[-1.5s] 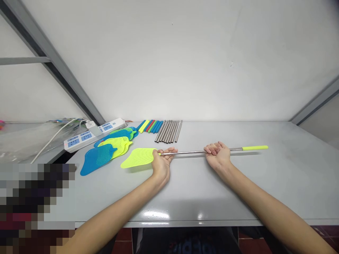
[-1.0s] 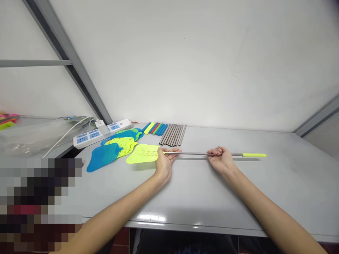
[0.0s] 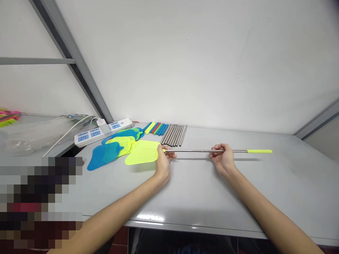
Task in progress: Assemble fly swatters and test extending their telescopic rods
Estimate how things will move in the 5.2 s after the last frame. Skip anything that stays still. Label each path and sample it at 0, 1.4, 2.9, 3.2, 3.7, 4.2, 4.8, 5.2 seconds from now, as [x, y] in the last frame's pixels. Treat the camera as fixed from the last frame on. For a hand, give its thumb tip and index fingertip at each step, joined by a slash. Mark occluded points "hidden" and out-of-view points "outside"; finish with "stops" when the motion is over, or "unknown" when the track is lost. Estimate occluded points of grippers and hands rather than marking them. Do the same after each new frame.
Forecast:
yellow fly swatter with telescopic rod: [197, 151] [197, 149] [198, 157] [198, 157] [199, 157] [209, 150] stops
left hand: [163, 146]/[168, 149] [160, 142]/[167, 148] [162, 150]/[166, 156] [162, 150]/[166, 156] [161, 150]/[166, 156] [168, 147]/[174, 152] [202, 172]/[202, 177] [185, 157]/[186, 155]
right hand: [221, 145]/[219, 148] [221, 144]/[222, 151] [224, 153]/[225, 163] [222, 153]/[224, 162] [220, 153]/[222, 163] [229, 142]/[231, 152] stops

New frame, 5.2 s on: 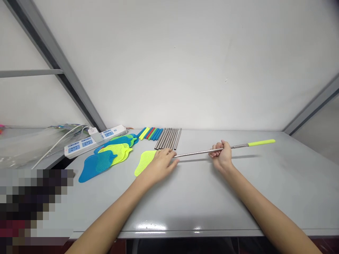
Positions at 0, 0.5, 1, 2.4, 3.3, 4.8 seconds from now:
yellow fly swatter with telescopic rod: [202, 152] [204, 157] [203, 160] [204, 161] [201, 164] [196, 169]
left hand: [179, 161]/[181, 159] [184, 169]/[181, 175] [186, 170]/[181, 179] [189, 170]/[181, 181] [191, 174]/[184, 182] [188, 174]/[179, 186]
right hand: [222, 141]/[223, 152] [224, 136]/[225, 144] [226, 137]/[227, 149] [223, 138]/[226, 150] [220, 141]/[224, 151] [215, 145]/[218, 157]

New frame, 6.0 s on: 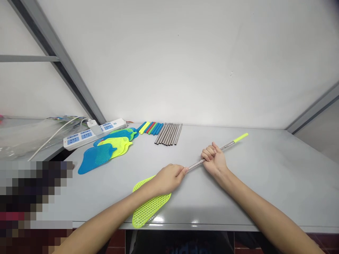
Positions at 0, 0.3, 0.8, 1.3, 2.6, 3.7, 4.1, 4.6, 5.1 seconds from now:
yellow fly swatter with telescopic rod: [197, 164] [197, 162] [197, 163] [197, 164] [200, 161] [200, 160] [201, 159] stops
left hand: [189, 168]/[182, 182] [189, 168]/[182, 178] [189, 169]/[182, 176] [190, 171]/[182, 178] [188, 169]/[181, 175] [185, 167]/[186, 172] [185, 168]/[184, 176] stops
right hand: [213, 143]/[216, 153] [213, 142]/[217, 151] [213, 144]/[217, 152] [213, 145]/[217, 152] [216, 143]/[219, 151] [217, 142]/[220, 149] stops

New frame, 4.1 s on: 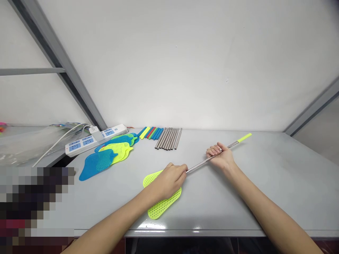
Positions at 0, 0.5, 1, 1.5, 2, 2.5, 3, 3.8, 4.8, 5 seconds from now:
right hand: [217, 144]/[221, 151] [217, 144]/[222, 151] [218, 143]/[222, 150] [218, 145]/[219, 152] [222, 140]/[223, 148] [224, 143]/[226, 153] [224, 143]/[225, 154] [220, 144]/[222, 156] [216, 147]/[219, 158] [215, 147]/[218, 158]

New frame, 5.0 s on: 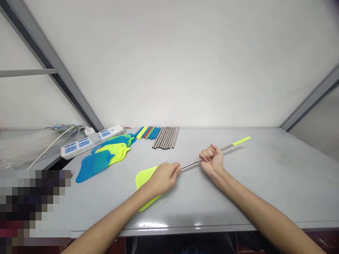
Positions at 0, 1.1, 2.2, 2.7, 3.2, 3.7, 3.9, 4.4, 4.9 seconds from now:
yellow fly swatter with telescopic rod: [196, 162] [194, 164] [193, 160] [194, 153] [186, 159] [189, 158] [195, 154] stops
left hand: [181, 168]/[177, 177] [182, 169]/[177, 178] [182, 165]/[178, 173] [178, 161]/[177, 165] [182, 164]/[181, 167] [179, 163]/[175, 163] [175, 160]/[173, 160] [176, 160]/[170, 166] [175, 161]/[170, 169]
right hand: [212, 145]/[215, 156] [208, 149]/[212, 159] [204, 147]/[206, 155] [199, 144]/[196, 152] [189, 152]/[187, 160] [189, 154]/[188, 160] [194, 150]/[192, 156] [200, 144]/[205, 153] [199, 146]/[203, 157]

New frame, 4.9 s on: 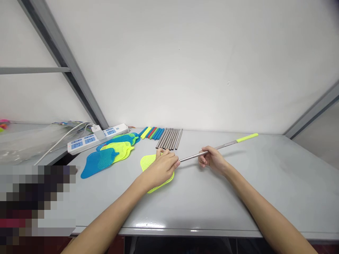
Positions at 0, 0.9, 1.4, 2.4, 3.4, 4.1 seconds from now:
yellow fly swatter with telescopic rod: [200, 155] [202, 159] [203, 160] [206, 159] [197, 153] [196, 150]
left hand: [180, 162]/[174, 170] [181, 163]/[176, 171] [181, 164]/[177, 172] [189, 167]/[182, 171] [192, 173]/[199, 166] [169, 150]/[175, 151]
right hand: [203, 148]/[207, 160] [197, 155]/[204, 166] [195, 157]/[201, 170] [191, 156]/[194, 169] [202, 146]/[203, 155] [205, 144]/[205, 154]

